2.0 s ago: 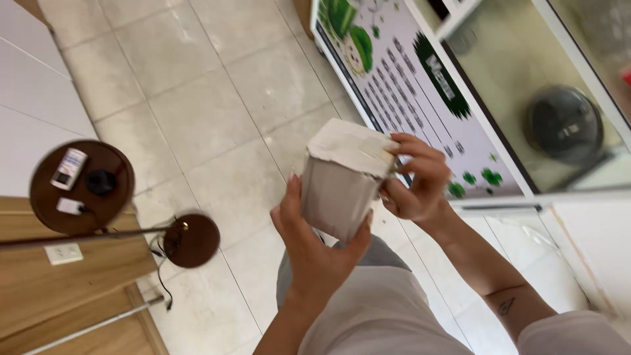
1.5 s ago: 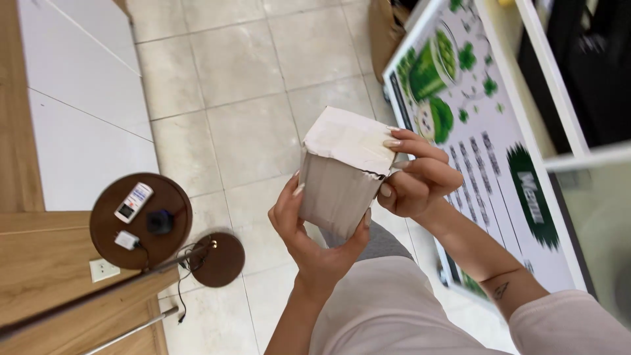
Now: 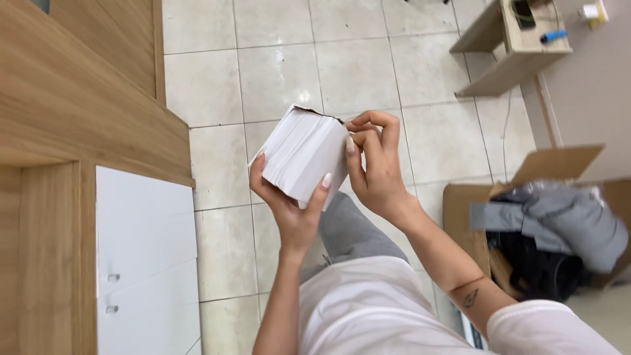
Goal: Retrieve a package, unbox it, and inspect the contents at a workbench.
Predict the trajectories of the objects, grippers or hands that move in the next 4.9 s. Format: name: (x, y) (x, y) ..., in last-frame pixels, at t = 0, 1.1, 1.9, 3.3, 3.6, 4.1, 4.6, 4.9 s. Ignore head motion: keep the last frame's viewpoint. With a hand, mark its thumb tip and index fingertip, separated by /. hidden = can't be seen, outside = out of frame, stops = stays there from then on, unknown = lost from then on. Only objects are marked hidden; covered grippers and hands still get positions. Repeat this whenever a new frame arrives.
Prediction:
small white cardboard box: (304, 158) outside outside outside outside outside outside outside
left hand: (325, 179)/(256, 154) outside outside outside outside outside outside outside
right hand: (351, 141)/(351, 142) outside outside outside outside outside outside outside

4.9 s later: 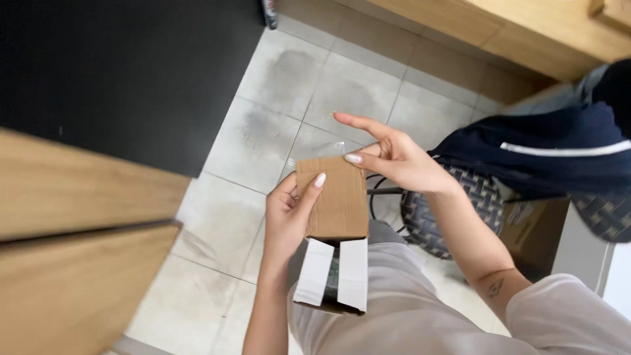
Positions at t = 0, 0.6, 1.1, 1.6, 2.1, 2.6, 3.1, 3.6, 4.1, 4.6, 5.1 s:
small white cardboard box: (332, 258) (314, 139) (372, 46) outside outside outside outside outside outside outside outside
left hand: (320, 179)/(324, 173) (326, 55)/(330, 63) outside outside outside outside outside outside outside outside outside
right hand: (352, 160)/(339, 115) (346, 56)/(340, 51) outside outside outside outside outside outside outside outside outside

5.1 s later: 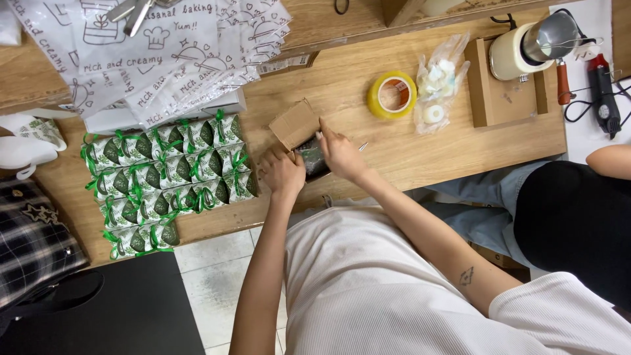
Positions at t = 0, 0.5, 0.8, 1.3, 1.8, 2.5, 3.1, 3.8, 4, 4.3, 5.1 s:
small white cardboard box: (309, 153) (314, 162) (317, 156) (320, 148) (321, 102) (335, 102) stops
bubble-wrapped green item: (312, 157) (312, 157) (311, 162) (324, 158) (412, 118) (365, 157) (311, 240) (227, 306) outside (219, 344) (356, 256)
left hand: (297, 152)/(275, 143) (298, 157)/(292, 145) (303, 157)/(291, 143) (327, 173)/(296, 128) (324, 129)/(314, 127) (391, 317)/(388, 289) (233, 256)/(217, 175) (209, 231)/(224, 171) (212, 237)/(215, 175) (238, 231)/(224, 172) (327, 210)/(305, 155)
right hand: (322, 140)/(327, 114) (331, 150)/(328, 139) (318, 161)/(311, 150) (330, 165)/(320, 138) (381, 141)/(406, 101) (370, 132)/(365, 106) (358, 147)/(334, 147) (318, 260)/(321, 211) (302, 255)/(314, 216) (311, 248)/(322, 235) (464, 144)/(459, 157)

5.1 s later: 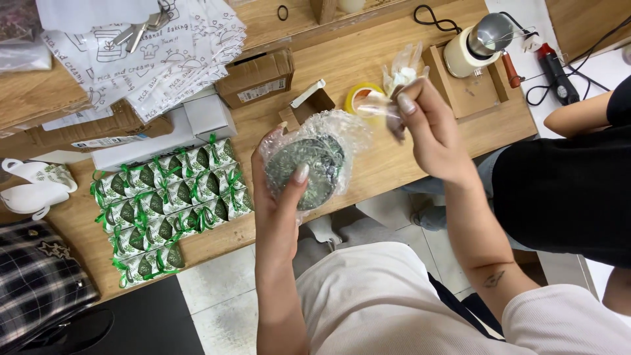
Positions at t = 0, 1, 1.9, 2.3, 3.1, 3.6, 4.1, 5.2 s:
bubble-wrapped green item: (308, 166) (349, 162) (359, 180) (340, 182) (294, 184) (304, 159) (293, 168) (293, 168)
strip of clear tape: (377, 106) hidden hidden hidden (419, 142) (418, 144) (407, 167) (443, 147)
left hand: (300, 170)/(279, 133) (329, 171)/(318, 161) (349, 179)/(348, 175) (337, 180)/(334, 180) (287, 183)/(283, 188) (290, 171)/(286, 172) (347, 166)/(351, 161) (437, 145)/(438, 134)
right hand: (403, 101)/(404, 114) (365, 147)/(368, 159) (404, 142)/(368, 147) (349, 176)/(352, 150) (434, 124)/(429, 137) (443, 143)/(424, 144) (417, 149)/(401, 150) (455, 137)/(446, 130)

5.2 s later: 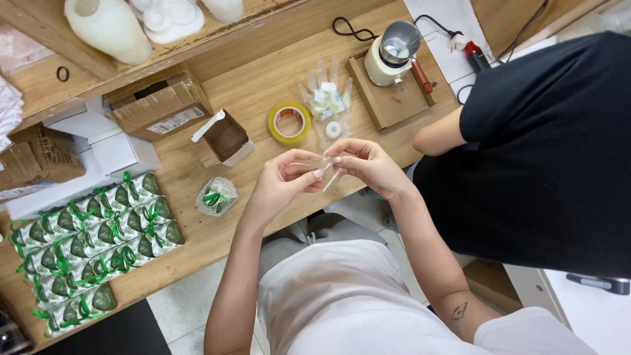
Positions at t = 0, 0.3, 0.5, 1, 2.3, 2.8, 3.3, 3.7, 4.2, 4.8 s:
strip of clear tape: (327, 172) (306, 161) (291, 163) (275, 150) (174, 147) (229, 148) (239, 166) (249, 161) (274, 163) (305, 174)
left hand: (315, 172)/(319, 159) (295, 170)/(298, 155) (282, 161)/(287, 149) (265, 151)/(270, 138) (158, 138)/(174, 142) (212, 138)/(222, 149) (223, 150)/(247, 175) (245, 167)/(253, 174) (271, 165)/(271, 151) (297, 173)/(309, 167)
right hand: (340, 160)/(332, 153) (324, 154)/(315, 149) (319, 135)/(300, 139) (293, 139)/(286, 139) (279, 108)/(274, 101) (240, 141)/(233, 134) (244, 149)/(237, 149) (251, 149)/(240, 139) (284, 163)/(280, 153) (308, 173)/(317, 156)

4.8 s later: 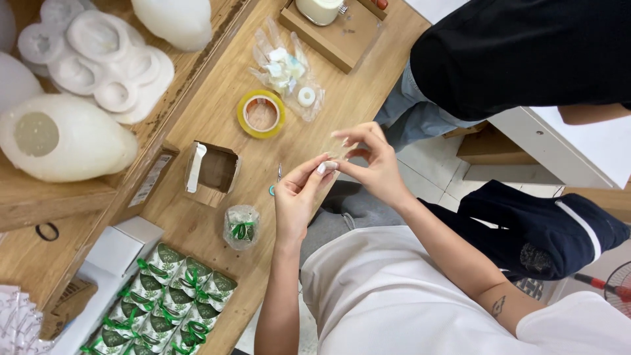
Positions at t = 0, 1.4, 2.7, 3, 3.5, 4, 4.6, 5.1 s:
strip of clear tape: (329, 165) (372, 118) hidden hidden hidden hidden hidden hidden
clear plastic glove with white scraps: (285, 72) (285, 72) (297, 70) (323, 57) (325, 60) (330, 54) (330, 56) (324, 50)
left hand: (320, 168)/(325, 155) (358, 119)/(356, 119) (324, 112)/(322, 105) (329, 85)/(324, 83) (326, 69)/(320, 73) (324, 64)/(317, 69) (324, 69)/(318, 72) (309, 48)/(301, 52)
right hand: (335, 163)/(334, 142) (387, 110)/(391, 112) (364, 114)/(363, 120) (358, 80)/(355, 88) (334, 86)/(329, 71) (337, 85)/(330, 65) (351, 81)/(332, 67) (345, 85)/(338, 65)

